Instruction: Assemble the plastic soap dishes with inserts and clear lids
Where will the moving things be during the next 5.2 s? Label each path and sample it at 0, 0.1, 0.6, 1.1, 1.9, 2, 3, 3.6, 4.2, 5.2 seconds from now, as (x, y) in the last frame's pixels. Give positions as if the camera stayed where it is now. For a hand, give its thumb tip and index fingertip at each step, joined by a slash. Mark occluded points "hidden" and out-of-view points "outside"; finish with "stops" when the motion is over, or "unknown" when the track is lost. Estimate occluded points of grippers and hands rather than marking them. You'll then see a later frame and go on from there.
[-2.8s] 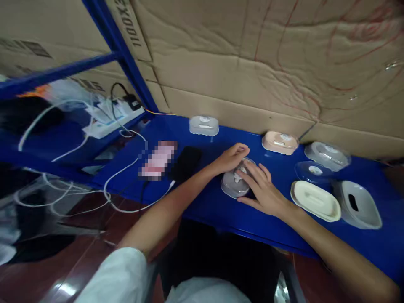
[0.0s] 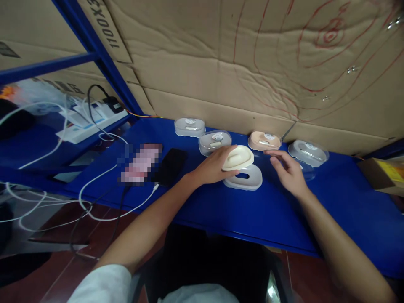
cream oval insert: (238, 158) (239, 159) (246, 157) (250, 157) (249, 160) (248, 163) (253, 157) (243, 165) (243, 165) (249, 171)
grey slotted soap dish body: (244, 178) (244, 178) (244, 178) (244, 178) (244, 178) (244, 178) (234, 134) (245, 165) (244, 167) (250, 171)
clear lid with round sticker: (306, 172) (306, 172) (306, 172) (306, 172) (306, 172) (306, 172) (306, 172) (306, 172) (306, 172) (252, 173)
smartphone with lit pink screen: (141, 162) (141, 162) (145, 159) (143, 158) (174, 161) (168, 164) stops
left hand: (238, 173)/(239, 146) (240, 173)/(241, 148) (157, 163)/(134, 146) (154, 165)/(131, 146) (192, 169)/(176, 143) (216, 176)/(204, 146) (236, 150)/(219, 124) (247, 180)/(243, 151) (241, 184)/(243, 155) (250, 194)/(250, 149)
right hand: (271, 159)/(265, 153) (261, 168)/(260, 152) (248, 181)/(246, 171) (248, 181)/(246, 170) (249, 180)/(247, 170) (249, 178)/(247, 170) (265, 169)/(258, 164) (262, 168)/(260, 155) (260, 170)/(260, 152) (253, 193)/(254, 157)

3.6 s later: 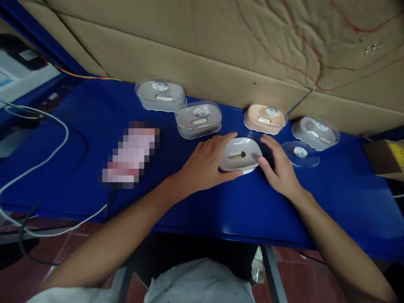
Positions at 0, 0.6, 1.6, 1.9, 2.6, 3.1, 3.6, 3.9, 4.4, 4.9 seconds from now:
grey slotted soap dish body: (198, 121) (198, 121) (198, 121) (198, 121) (198, 121) (198, 121) (198, 121) (198, 121) (206, 121) (222, 130)
clear lid with round sticker: (199, 116) (199, 116) (199, 116) (199, 116) (199, 116) (199, 116) (199, 116) (199, 116) (207, 116) (222, 126)
cream oval insert: (240, 160) (240, 160) (245, 169) (244, 172) (249, 163) (254, 155) (242, 149) (257, 150) (287, 151) (287, 151)
grey slotted soap dish body: (240, 155) (238, 157) (246, 168) (247, 171) (241, 168) (254, 155) (242, 150) (252, 151) (296, 146) (296, 146)
clear lid with round sticker: (300, 154) (300, 154) (249, 165) (249, 169) (243, 170) (255, 164) (243, 142) (255, 152) (292, 147) (292, 147)
left hand: (240, 174)/(237, 135) (233, 176)/(237, 140) (244, 194)/(247, 135) (248, 197)/(254, 136) (244, 168)/(232, 129) (249, 177)/(244, 131) (226, 130)/(232, 138) (246, 159)/(233, 122) (210, 140)/(201, 107) (220, 150)/(215, 115)
right hand: (261, 158)/(260, 139) (258, 160)/(259, 136) (248, 189)/(253, 145) (244, 192)/(250, 149) (242, 194)/(266, 142) (265, 167)/(266, 142) (281, 148)/(264, 139) (278, 146)/(269, 139) (306, 138)/(313, 133) (252, 167)/(251, 159)

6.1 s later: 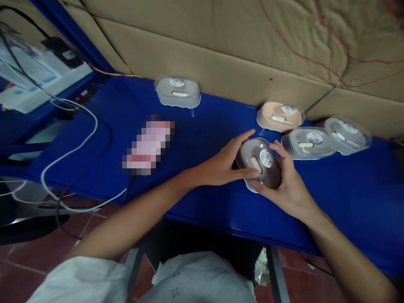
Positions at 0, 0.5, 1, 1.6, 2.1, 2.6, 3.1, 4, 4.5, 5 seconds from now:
grey slotted soap dish body: (259, 165) (252, 167) (246, 156) (249, 158) (270, 139) (238, 116) (231, 124) (231, 124) (231, 124) (230, 130)
clear lid with round sticker: (261, 162) (283, 151) (273, 152) (267, 145) stops
cream oval insert: hidden hidden hidden (233, 157) (222, 134) (226, 147) (225, 156) (222, 171) (222, 171) (219, 167)
left hand: (259, 176)/(257, 130) (253, 175)/(256, 128) (251, 144)/(249, 130) (258, 154)/(249, 122) (222, 129)/(213, 99) (214, 130)/(211, 106) (222, 130)/(224, 102) (229, 139)/(234, 124) (229, 139)/(235, 128) (227, 148)/(227, 120)
right hand: (252, 184)/(269, 144) (272, 166)/(286, 135) (267, 169)/(270, 143) (246, 188)/(248, 165) (263, 169)/(266, 150) (244, 135)/(243, 123) (233, 168)/(224, 157) (257, 177)/(246, 172) (253, 176)/(244, 172) (239, 191)/(234, 177)

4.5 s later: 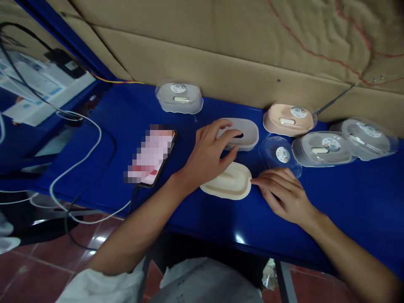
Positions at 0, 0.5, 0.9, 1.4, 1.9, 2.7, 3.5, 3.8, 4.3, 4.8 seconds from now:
grey slotted soap dish body: (239, 135) (235, 139) (237, 133) (248, 149) (244, 162) (278, 169) (241, 133) (268, 160) (268, 167) (238, 137)
clear lid with round sticker: (280, 157) (280, 157) (280, 157) (280, 157) (280, 157) hidden (289, 162) (288, 160) (286, 158) (285, 156)
cream oval insert: (227, 181) (224, 176) (231, 173) (245, 170) (245, 170) (268, 166) (240, 131) (263, 157) (265, 163) (237, 136)
left hand: (234, 147)/(240, 135) (232, 155)/(232, 125) (239, 151)/(227, 113) (242, 169)/(246, 126) (235, 180)/(250, 142) (262, 198)/(270, 143) (218, 109)/(229, 111) (245, 134)/(259, 139) (246, 139)/(266, 144) (216, 113)/(230, 119)
right hand: (261, 186)/(250, 183) (245, 202)/(240, 187) (253, 188)/(244, 181) (268, 175)/(265, 167) (256, 182)/(255, 165) (286, 175)/(279, 159) (281, 177)/(293, 141) (292, 170)/(291, 140) (283, 173)/(304, 137) (269, 169)/(285, 143)

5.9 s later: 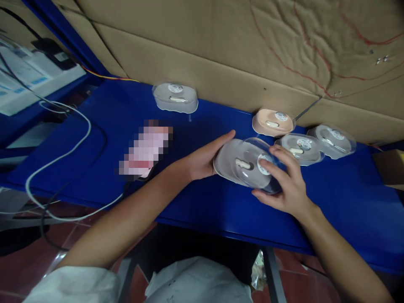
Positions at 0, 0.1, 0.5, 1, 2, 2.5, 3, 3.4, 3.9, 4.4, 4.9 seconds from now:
grey slotted soap dish body: (243, 164) (243, 168) (244, 170) (256, 168) (254, 152) (346, 173) (343, 191) (334, 184) stops
clear lid with round sticker: (259, 167) (250, 168) (247, 170) (256, 181) (254, 152) (337, 172) (345, 187) (337, 180) stops
cream oval insert: (243, 164) (243, 168) (244, 170) (254, 157) hidden hidden (337, 189) (327, 182) stops
peach slotted soap dish body: (274, 123) (274, 123) (274, 123) (274, 123) (274, 123) (274, 123) (274, 123) (274, 123) (268, 123) (249, 155) (244, 170)
clear lid with round sticker: (276, 119) (276, 119) (276, 119) (276, 119) (276, 119) (276, 119) (276, 119) (276, 119) (270, 120) (253, 152) (258, 144)
cream oval insert: hidden hidden hidden hidden hidden hidden hidden hidden hidden (247, 155) (244, 167)
left hand: (237, 130)/(246, 151) (240, 135)/(249, 156) (243, 139)/(254, 156) (250, 189)/(259, 152) (242, 146)/(238, 128) (254, 166)/(255, 153) (241, 152)/(244, 154) (237, 147)/(240, 149) (229, 138)/(231, 137) (243, 177)/(246, 130) (234, 186)/(246, 142)
right hand: (251, 191)/(260, 163) (247, 195)/(250, 168) (245, 195)/(247, 169) (271, 179)/(265, 147) (272, 160)/(265, 156) (360, 173)/(357, 154) (371, 195)/(360, 204) (354, 174)/(361, 165) (257, 141)/(265, 117) (247, 171)/(248, 139) (253, 155)/(256, 136)

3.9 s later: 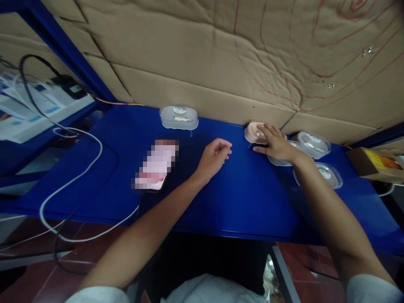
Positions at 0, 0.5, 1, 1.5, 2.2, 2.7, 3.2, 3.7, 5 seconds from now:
peach slotted soap dish body: (260, 133) (249, 160) (246, 173) (242, 160) (251, 164) (263, 142) (263, 144) (260, 144) (247, 148)
clear lid with round sticker: (261, 130) (252, 157) (254, 151) (255, 146) (255, 146) hidden hidden hidden hidden
cream oval insert: hidden (246, 161) (244, 172) (242, 161) (247, 177) (242, 169) (244, 169) (247, 165) (234, 161)
left hand: (230, 148)/(231, 147) (245, 180)/(244, 140) (239, 190)/(244, 150) (245, 175)/(242, 137) (253, 181)/(253, 146) (239, 146)/(239, 135) (247, 155)/(247, 155) (252, 185)/(250, 144) (228, 128)/(243, 143)
right hand: (253, 149)/(256, 128) (249, 175)/(246, 147) (252, 161)/(252, 144) (253, 169)/(243, 160) (284, 166)/(277, 179) (264, 163)/(261, 152) (263, 159)/(259, 149) (252, 181)/(253, 151) (257, 168)/(252, 156)

